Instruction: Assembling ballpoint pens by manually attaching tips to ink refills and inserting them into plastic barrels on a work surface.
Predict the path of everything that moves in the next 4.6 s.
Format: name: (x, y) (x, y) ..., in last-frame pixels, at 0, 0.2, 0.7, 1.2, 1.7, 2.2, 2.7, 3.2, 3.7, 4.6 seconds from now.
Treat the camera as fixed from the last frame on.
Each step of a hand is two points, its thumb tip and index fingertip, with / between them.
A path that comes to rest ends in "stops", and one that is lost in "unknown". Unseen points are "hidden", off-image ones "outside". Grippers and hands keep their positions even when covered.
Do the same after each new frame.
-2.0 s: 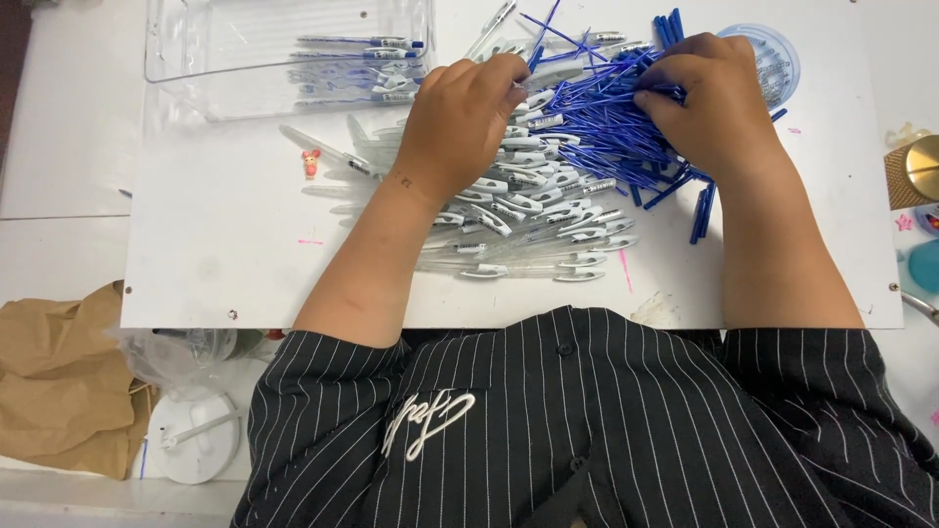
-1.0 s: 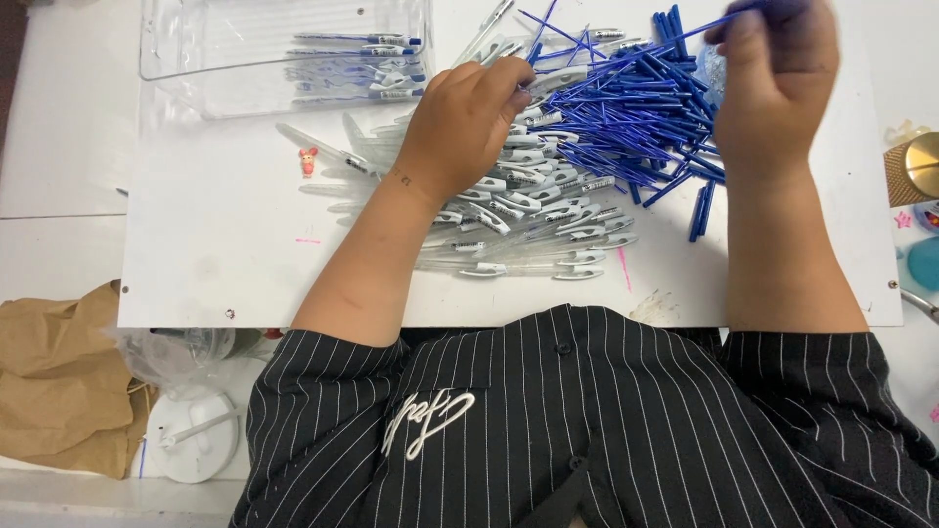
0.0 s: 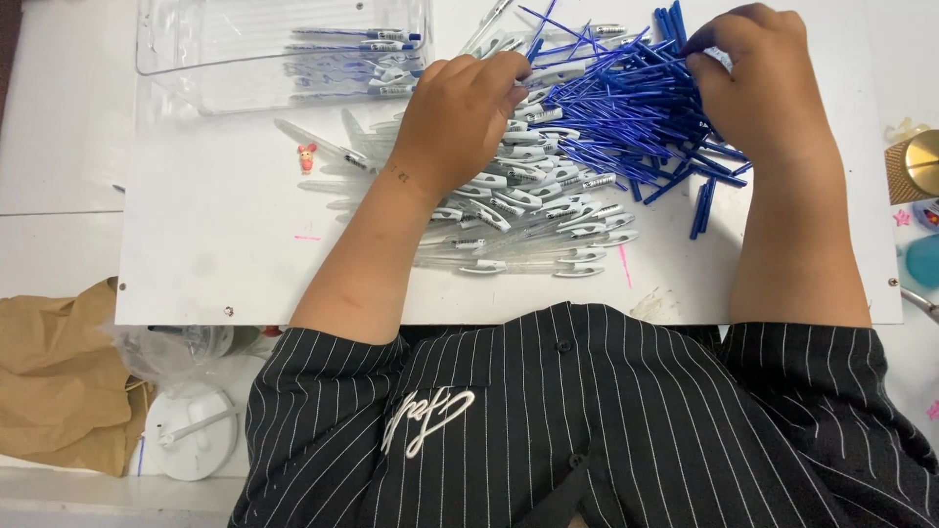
clear pen barrel with white clip: (543, 75) (543, 75) (544, 78) (546, 81) (545, 82) (547, 81) (551, 91) (561, 102) (555, 100) (321, 31)
blue plastic pen plunger: hidden hidden hidden (648, 88) (646, 92) (628, 77) (629, 78) (614, 98) (610, 97) hidden
left hand: (517, 92)/(520, 84) (515, 91)/(518, 84) (517, 93)/(520, 87) (521, 96)/(522, 91) (520, 97)/(520, 94) (521, 95)/(522, 90) (523, 97)/(532, 91) (537, 118)/(547, 97) (527, 115)/(540, 95) (446, 65)/(453, 57)
right hand: (698, 56)/(688, 50) (711, 31)/(703, 30) (668, 87)/(679, 69) (653, 98)/(652, 82) (645, 106)/(651, 93) (658, 82)/(665, 70) (651, 80)/(661, 67) (616, 98)/(611, 94) (610, 104)/(611, 92) outside/(743, 28)

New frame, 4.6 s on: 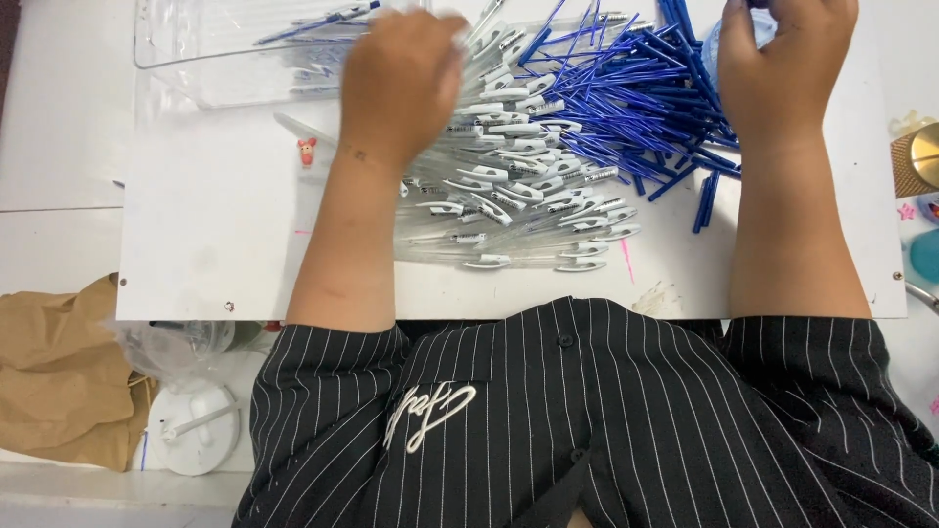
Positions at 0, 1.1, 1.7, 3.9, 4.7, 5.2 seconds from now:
clear pen barrel with white clip: (320, 22) outside stops
clear pen barrel with white clip: hidden (518, 78) (525, 72) (543, 71) (559, 102) (540, 69)
left hand: (448, 57)/(455, 48) (494, 85)/(496, 82) (496, 83)/(506, 77) (512, 83)/(523, 74) (531, 108)/(543, 100) (509, 79)/(522, 72)
right hand: outside/(750, 18) (748, 28)/(744, 26) outside unknown

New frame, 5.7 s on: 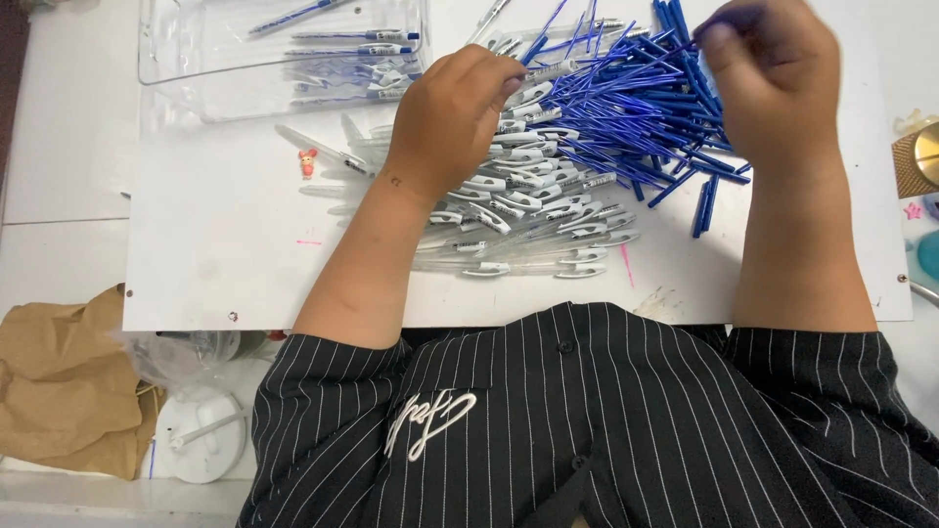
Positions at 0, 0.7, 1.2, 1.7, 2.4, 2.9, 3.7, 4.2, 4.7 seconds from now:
clear pen barrel with white clip: (537, 75) (542, 75) (542, 75) (542, 85) (551, 88) (546, 84) (562, 110) stops
thin blue ink refill: (657, 62) (657, 38) hidden hidden hidden hidden hidden hidden hidden
blue plastic pen plunger: hidden hidden hidden (685, 91) (621, 74) (617, 75) (603, 107) (605, 96) (602, 100)
left hand: (508, 83)/(522, 75) (512, 83)/(523, 77) (514, 87)/(524, 74) (510, 93)/(524, 85) (534, 101)/(539, 79) (529, 101)/(534, 78) (547, 123)/(547, 104) (544, 115)/(552, 88) (547, 119)/(550, 97)
right hand: (710, 37)/(704, 38) outside (690, 69)/(697, 58) (688, 100)/(687, 80) (655, 82)/(656, 64) (655, 80)/(654, 65) (607, 110)/(605, 98) (620, 95)/(608, 89) (609, 98)/(605, 90)

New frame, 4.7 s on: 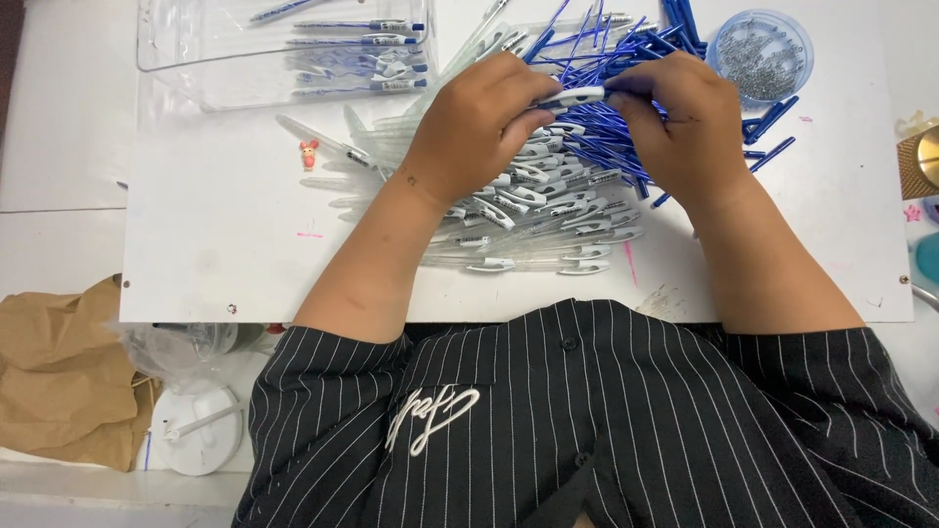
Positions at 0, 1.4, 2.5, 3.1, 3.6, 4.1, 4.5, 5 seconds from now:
clear pen barrel with white clip: (566, 97) (357, 20) stops
clear pen barrel with white clip: hidden (499, 110) (517, 93) stops
left hand: (553, 112)/(557, 89) (496, 114)/(477, 114) (509, 109)/(503, 90) (507, 105)/(507, 85) (508, 106)/(505, 90) stops
right hand: (616, 92)/(612, 84) outside (748, 37)/(764, 54) (766, 7)/(774, 44) (731, 55)/(746, 32) (745, 28)/(763, 33) (759, 34)/(764, 20) (743, 32)/(750, 29)

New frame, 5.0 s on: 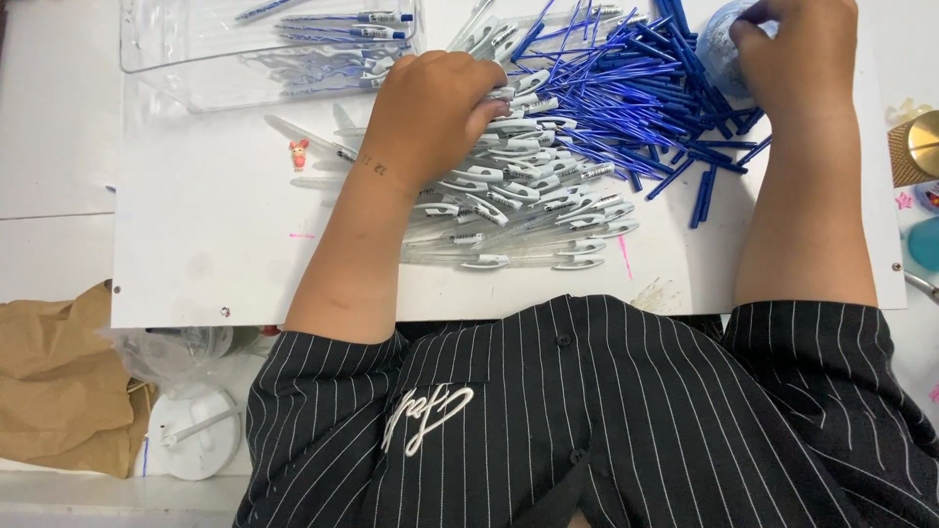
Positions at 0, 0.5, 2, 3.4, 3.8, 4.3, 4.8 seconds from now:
clear pen barrel with white clip: (514, 87) (513, 87) (543, 115) (530, 91) stops
thin blue ink refill: hidden hidden hidden hidden (582, 88) (661, 44) (654, 44)
left hand: (501, 106)/(497, 88) (499, 106)/(497, 88) (541, 128)/(538, 112) (527, 104)/(527, 86) (528, 105)/(529, 88) (539, 102)/(536, 85) (539, 102)/(537, 82)
right hand: (735, 22)/(742, 19) (743, 32)/(740, 20) (569, 120)/(572, 112) (615, 89)/(581, 90) (604, 90)/(581, 91) (700, 25)/(719, 14) (705, 19)/(724, 13)

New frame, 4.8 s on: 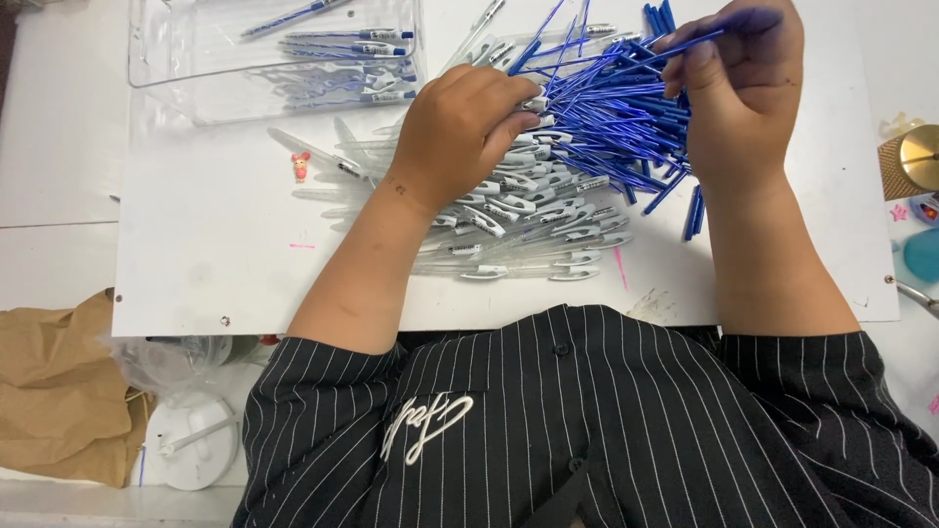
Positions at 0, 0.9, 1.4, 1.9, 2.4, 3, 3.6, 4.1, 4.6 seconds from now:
clear pen barrel with white clip: (531, 104) (524, 89) (529, 94) (544, 115) (534, 100) (543, 115) (544, 119) (540, 93) (545, 98)
blue plastic pen plunger: hidden (668, 59) (635, 53) (583, 115) (578, 97) (576, 110) (575, 112) (592, 83) (595, 92)
left hand: (536, 115)/(534, 96) (523, 99)/(521, 82) (530, 105)/(530, 85) (546, 123)/(543, 107) (539, 107)/(537, 87) (547, 122)/(547, 100) (549, 132)/(549, 105) (513, 107)/(514, 77) (517, 113)/(513, 99)
right hand: (694, 37)/(712, 31) (675, 65)/(680, 50) (639, 69)/(644, 55) (570, 121)/(576, 109) (594, 109)/(594, 87) (601, 104)/(592, 118) (593, 110)/(583, 124) (614, 88)/(602, 79) (614, 88)/(604, 103)

